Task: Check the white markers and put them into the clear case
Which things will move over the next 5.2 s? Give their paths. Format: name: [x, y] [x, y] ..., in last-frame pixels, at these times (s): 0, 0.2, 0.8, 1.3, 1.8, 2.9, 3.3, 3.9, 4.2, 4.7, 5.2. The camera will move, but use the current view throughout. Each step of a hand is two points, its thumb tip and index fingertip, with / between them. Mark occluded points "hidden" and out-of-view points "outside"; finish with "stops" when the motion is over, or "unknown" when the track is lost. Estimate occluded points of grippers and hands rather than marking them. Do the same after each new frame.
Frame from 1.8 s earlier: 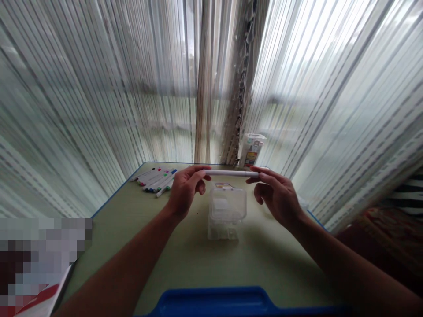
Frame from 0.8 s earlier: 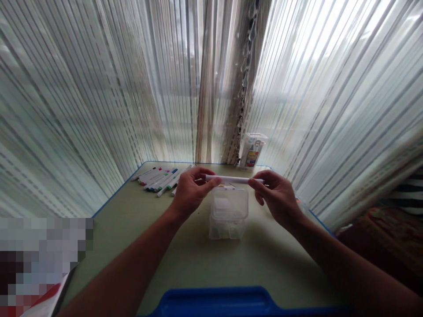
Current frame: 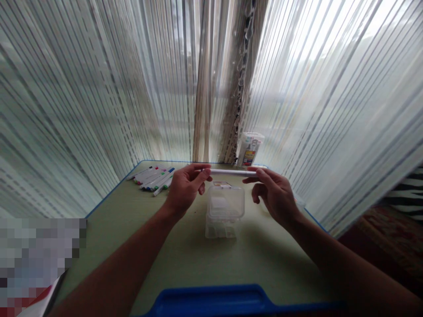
left hand: [214, 171]/[212, 169] [218, 177]/[212, 175] [211, 170]/[213, 170] [207, 168]/[212, 168] [215, 173]/[211, 174] [206, 169]/[212, 171] [214, 174]/[211, 173] [219, 181]/[211, 177] [218, 178]/[213, 175] [213, 177]/[213, 172] [217, 178]/[213, 177]
right hand: [257, 170]/[249, 171] [249, 176]/[249, 178] [255, 172]/[249, 172] [258, 170]/[249, 170] [256, 173]/[249, 175] [256, 171]/[248, 173] [252, 174]/[247, 176] [243, 184]/[248, 183] [246, 181]/[243, 179] [248, 179]/[245, 176] [246, 182]/[244, 179]

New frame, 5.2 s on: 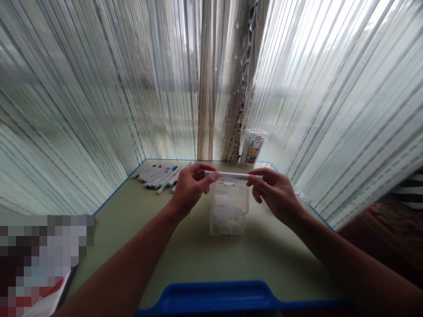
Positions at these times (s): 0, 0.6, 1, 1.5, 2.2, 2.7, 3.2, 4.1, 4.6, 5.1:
white marker with purple cap: [233, 175] [233, 173] [234, 175] [234, 173] [234, 171] [234, 172] [234, 174] [235, 169] stops
left hand: [221, 175]/[216, 174] [215, 170]/[218, 169] [223, 177]/[218, 174] [219, 173]/[218, 171] [210, 166]/[218, 167] [220, 171]/[218, 170] [224, 176]/[217, 173] [216, 165]/[218, 164] [213, 165]/[216, 162] [215, 167]/[214, 164]
right hand: [250, 178]/[248, 176] [254, 174]/[250, 172] [249, 180]/[250, 174] [251, 176]/[249, 173] [261, 168]/[251, 167] [259, 169]/[253, 172] [249, 178]/[253, 176] [260, 167]/[252, 167] [263, 164]/[252, 166] [256, 171]/[253, 164]

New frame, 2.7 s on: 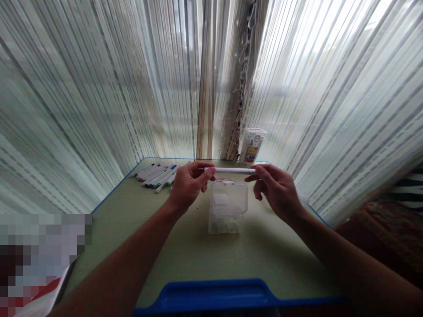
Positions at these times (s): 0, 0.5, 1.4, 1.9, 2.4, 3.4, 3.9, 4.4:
left hand: [219, 170]/[216, 169] [222, 175]/[216, 172] [214, 164]/[217, 163] [212, 164]/[214, 161] [214, 166]/[213, 163] [211, 166]/[210, 162] [211, 167]/[210, 161] [216, 172]/[218, 158]
right hand: [258, 168]/[252, 171] [248, 178]/[251, 175] [259, 166]/[250, 166] [261, 164]/[251, 165] [254, 170]/[252, 163] [254, 169]/[252, 164] [253, 171]/[253, 165] [246, 176]/[244, 173]

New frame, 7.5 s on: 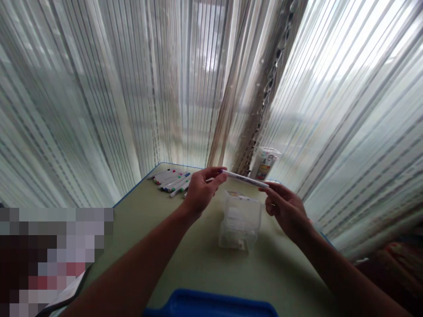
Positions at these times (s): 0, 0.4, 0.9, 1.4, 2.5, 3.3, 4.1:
white marker with purple cap: [245, 179] [247, 181] [247, 182] [249, 184] [245, 184] [249, 181] [254, 179]
right hand: [265, 189]/[263, 184] [271, 186]/[269, 182] [274, 185]/[267, 191] [275, 183]/[268, 194] [267, 189]/[264, 186] [271, 189]/[275, 187] [279, 192]/[279, 186]

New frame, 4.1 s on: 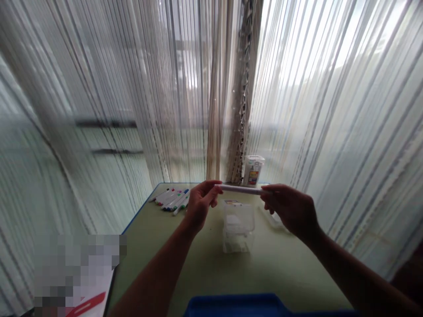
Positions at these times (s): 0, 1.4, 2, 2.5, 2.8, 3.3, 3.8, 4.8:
white marker with purple cap: [243, 189] [244, 228] [232, 226] stops
white marker with reddish cap: hidden hidden [204, 198] [204, 198] [204, 198] [204, 198] [204, 198] [212, 188]
left hand: [221, 188]/[222, 184] [225, 200]/[230, 202] [225, 201]/[232, 207] [224, 201]/[231, 204] [214, 194]/[220, 196] [208, 194]/[200, 204] [207, 182]/[204, 189] [212, 192]/[213, 190]
right hand: [263, 198]/[262, 193] [248, 238]/[251, 234] [227, 231]/[229, 226] [232, 227]/[232, 226] [256, 177]/[257, 188] [245, 195]/[255, 208] [244, 195]/[250, 209] [246, 191]/[247, 200]

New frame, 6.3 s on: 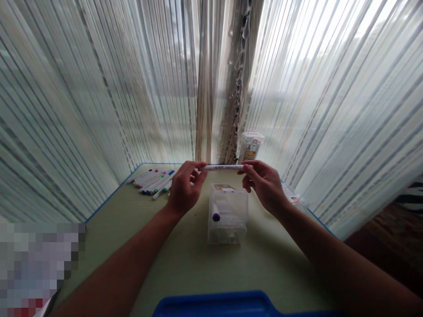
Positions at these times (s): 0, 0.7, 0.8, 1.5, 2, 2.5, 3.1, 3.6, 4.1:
white marker with reddish cap: [223, 167] [225, 170] [225, 170] [225, 173] [224, 173] [226, 175] [220, 176] [224, 175] [223, 174]
left hand: [206, 172]/[207, 168] [204, 172]/[208, 171] [205, 172]/[207, 172] [212, 176]/[206, 178] stops
right hand: [244, 166]/[243, 167] [243, 168]/[241, 168] [243, 168]/[240, 169] [234, 174]/[236, 173] [236, 173]/[235, 174] [235, 176]/[234, 174] [234, 175]/[232, 175] [233, 177]/[233, 174] [235, 174]/[233, 174]

